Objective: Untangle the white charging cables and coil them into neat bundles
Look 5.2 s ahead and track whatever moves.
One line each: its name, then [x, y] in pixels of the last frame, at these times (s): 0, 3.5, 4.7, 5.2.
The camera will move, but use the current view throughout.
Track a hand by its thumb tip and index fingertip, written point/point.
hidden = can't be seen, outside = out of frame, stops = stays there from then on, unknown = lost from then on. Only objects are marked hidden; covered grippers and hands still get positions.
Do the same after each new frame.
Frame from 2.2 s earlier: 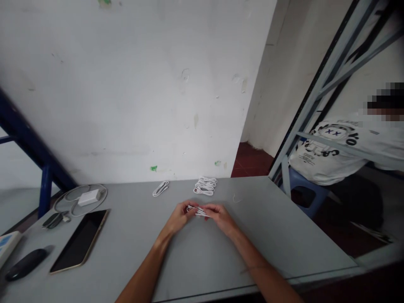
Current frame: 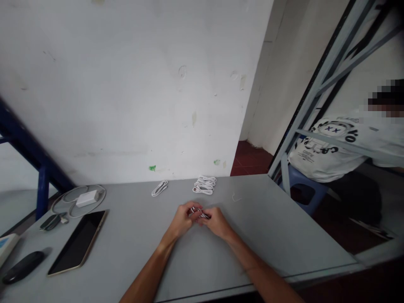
white charging cable: [199, 213] [207, 211] stops
left hand: [204, 212]/[202, 211] [204, 208]/[202, 221] [205, 211]/[204, 216] [203, 210]/[201, 219]

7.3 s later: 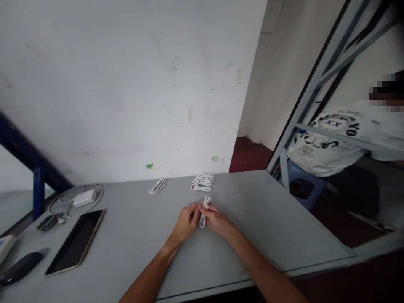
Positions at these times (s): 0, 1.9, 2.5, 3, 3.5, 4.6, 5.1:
right hand: [200, 208]/[201, 210] [199, 210]/[197, 209] [197, 215]/[198, 208] [200, 207]/[198, 212] [205, 202]/[202, 206] [204, 215]/[201, 208] [200, 214]/[198, 209]

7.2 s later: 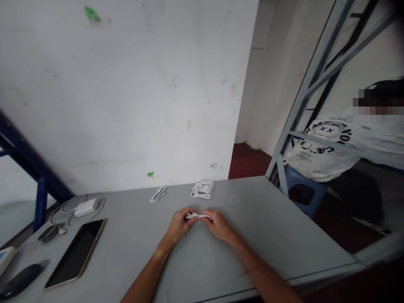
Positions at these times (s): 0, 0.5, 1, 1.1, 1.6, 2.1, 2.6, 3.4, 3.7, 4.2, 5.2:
white charging cable: [198, 216] [198, 217] [198, 217] [198, 217] [197, 212] [204, 198] stops
white charging cable: [158, 194] [158, 194] [158, 194] [158, 194] [158, 194] [163, 195] [192, 227] [190, 226] [190, 226] [190, 226] [196, 223]
left hand: [199, 217]/[197, 216] [195, 230]/[187, 211] [190, 236]/[182, 214] [190, 236]/[182, 215] [183, 218]/[180, 205] [164, 201]/[166, 199] [188, 232]/[192, 232] [184, 241]/[176, 218] [184, 241]/[177, 218] [183, 235]/[180, 218] [196, 223]/[194, 226]
right hand: [201, 218]/[200, 220] [207, 229]/[210, 207] [211, 234]/[213, 209] [210, 232]/[212, 210] [205, 214]/[202, 213] [208, 200]/[211, 198] [208, 209]/[209, 207] [210, 240]/[210, 213] unknown

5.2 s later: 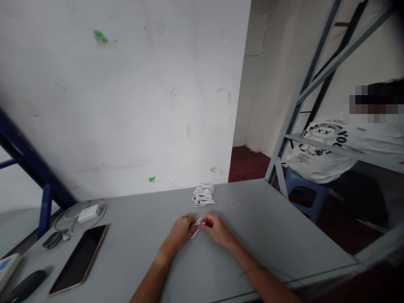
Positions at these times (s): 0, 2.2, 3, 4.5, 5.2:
white charging cable: [197, 226] [198, 220] [188, 226] [192, 216] [194, 212]
left hand: [197, 226]/[195, 230] [188, 216]/[189, 218] [173, 207]/[172, 211] [193, 218]/[195, 225] [193, 225]/[197, 227]
right hand: [199, 227]/[202, 226] [210, 212]/[209, 214] [221, 207]/[222, 215] [209, 219]/[204, 218] [209, 221]/[204, 220]

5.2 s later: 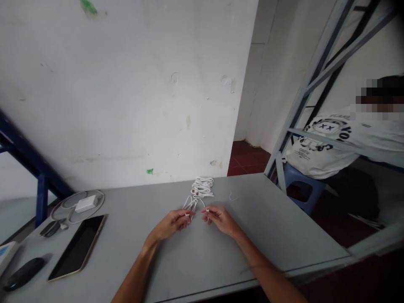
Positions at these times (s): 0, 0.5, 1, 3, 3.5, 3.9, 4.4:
white charging cable: [193, 205] [192, 209] [192, 211] [187, 206] [186, 211] [186, 213] [197, 239]
left hand: [191, 217]/[195, 219] [189, 212]/[189, 210] [189, 216]/[188, 216] [159, 196]/[160, 205] [142, 200]/[147, 203] [146, 199]/[151, 203] [195, 228]/[187, 224]

